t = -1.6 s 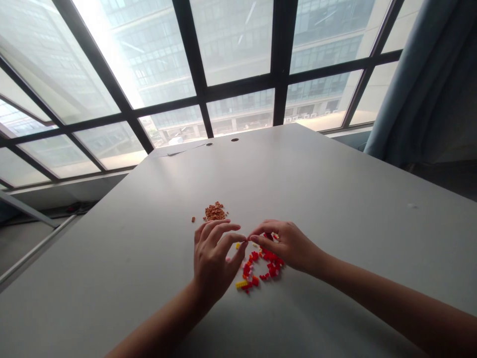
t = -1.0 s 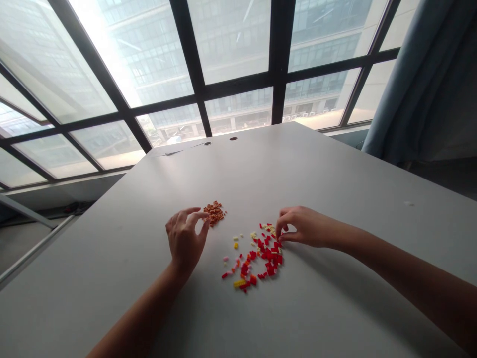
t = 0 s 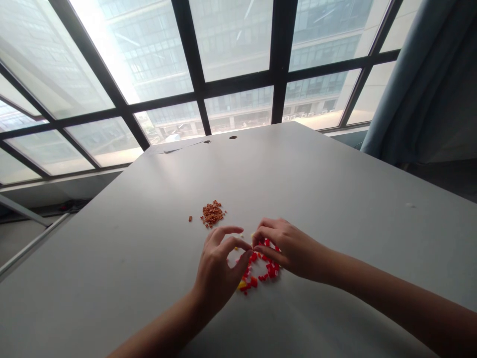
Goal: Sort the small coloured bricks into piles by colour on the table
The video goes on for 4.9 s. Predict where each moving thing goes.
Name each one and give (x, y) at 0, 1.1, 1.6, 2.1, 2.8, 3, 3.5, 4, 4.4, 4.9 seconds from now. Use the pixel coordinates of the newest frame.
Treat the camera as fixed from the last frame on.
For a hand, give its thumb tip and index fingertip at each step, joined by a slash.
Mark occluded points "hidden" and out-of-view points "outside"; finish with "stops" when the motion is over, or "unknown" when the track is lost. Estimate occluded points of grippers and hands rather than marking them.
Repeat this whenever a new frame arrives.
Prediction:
left hand: (249, 250)/(250, 251) (211, 224)/(197, 206) (228, 220)/(222, 196) (222, 218)/(230, 212) (222, 225)/(216, 201) (232, 222)/(225, 197) (222, 220)/(226, 208) (212, 217)/(215, 209) (208, 214)/(210, 207) (219, 228)/(225, 213)
right hand: (255, 248)/(254, 250) (276, 215)/(272, 215) (275, 213)/(272, 214) (276, 213)/(272, 213) (273, 230)/(272, 229) (273, 228)/(273, 230) (274, 230)/(273, 231) (271, 228)/(271, 232) (245, 207)/(243, 208) (259, 219)/(258, 222)

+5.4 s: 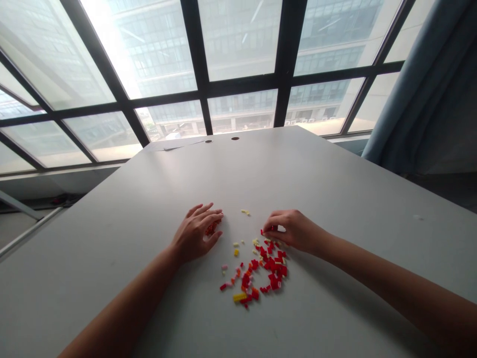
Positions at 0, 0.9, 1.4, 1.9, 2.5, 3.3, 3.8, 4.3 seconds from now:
right hand: (264, 234)/(264, 237) (256, 215)/(251, 217) (257, 232)/(252, 236) (244, 227)/(239, 234) (249, 218)/(243, 221) (256, 219)/(252, 221) (247, 217)/(246, 216) (271, 228)/(260, 230)

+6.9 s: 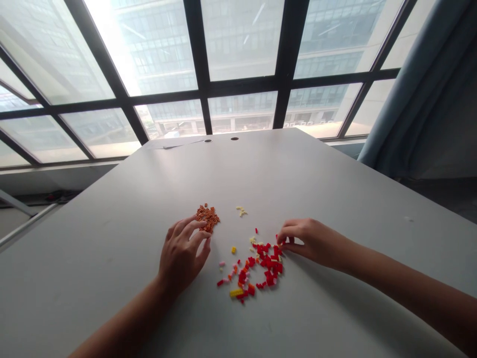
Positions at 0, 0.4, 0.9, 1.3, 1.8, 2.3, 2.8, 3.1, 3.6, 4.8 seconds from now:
right hand: (281, 246)/(279, 249) (281, 251)/(279, 256) (280, 252)/(274, 254) (282, 252)/(275, 248) (278, 248)/(273, 251) (256, 221)/(253, 222) (280, 241)/(278, 242) (279, 243)/(278, 249) (276, 249)/(272, 249) (250, 212)/(249, 211)

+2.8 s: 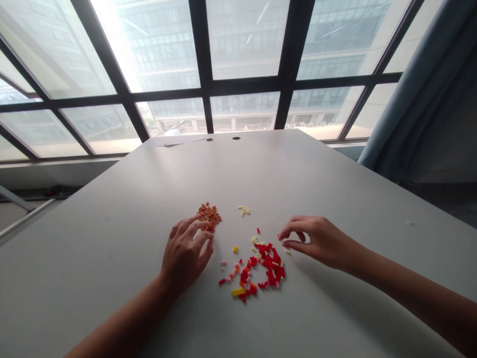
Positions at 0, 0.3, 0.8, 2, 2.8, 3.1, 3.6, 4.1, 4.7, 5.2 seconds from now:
right hand: (282, 241)/(280, 242) (281, 243)/(280, 249) (278, 249)/(274, 248) (252, 211)/(251, 211) (257, 240)/(252, 247) (247, 226)/(243, 233) (258, 226)/(253, 230) (266, 241)/(261, 246) (262, 243)/(252, 249) (253, 232)/(250, 237)

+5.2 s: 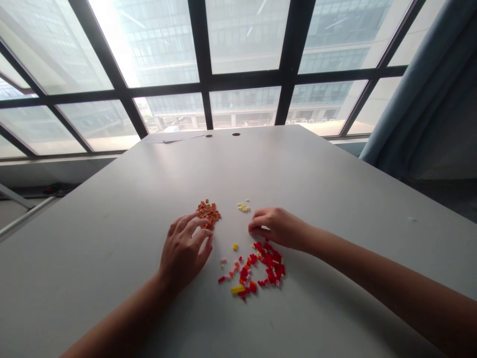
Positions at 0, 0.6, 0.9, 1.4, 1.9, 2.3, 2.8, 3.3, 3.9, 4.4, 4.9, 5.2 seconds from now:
right hand: (253, 229)/(250, 235) (256, 248)/(252, 250) (249, 224)/(245, 226) (264, 255)/(260, 263) (251, 218)/(247, 219) (231, 209)/(224, 210) (267, 245)/(268, 248) (263, 247)/(260, 249) (255, 224)/(253, 226) (275, 253)/(274, 257) (281, 265)/(270, 266) (280, 265)/(273, 268)

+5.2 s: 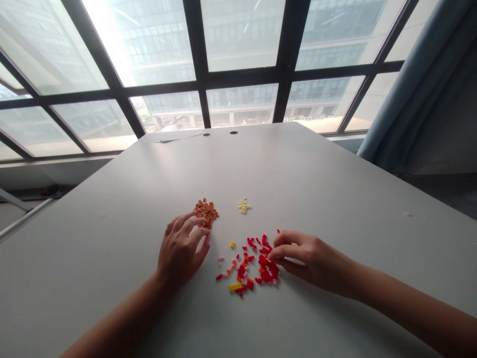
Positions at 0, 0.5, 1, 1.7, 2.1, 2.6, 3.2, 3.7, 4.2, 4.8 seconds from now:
small pale yellow bricks: hidden hidden hidden hidden hidden hidden (282, 261) (284, 260) (277, 248) (244, 205)
right hand: (277, 261)/(270, 265) (274, 257)/(272, 262) (278, 265)/(272, 263) (271, 266)/(265, 267) (266, 267)/(264, 268) (268, 266)/(266, 269) (287, 274)/(286, 274) (284, 265)/(281, 261) (281, 248)/(274, 250) (248, 205)/(244, 207)

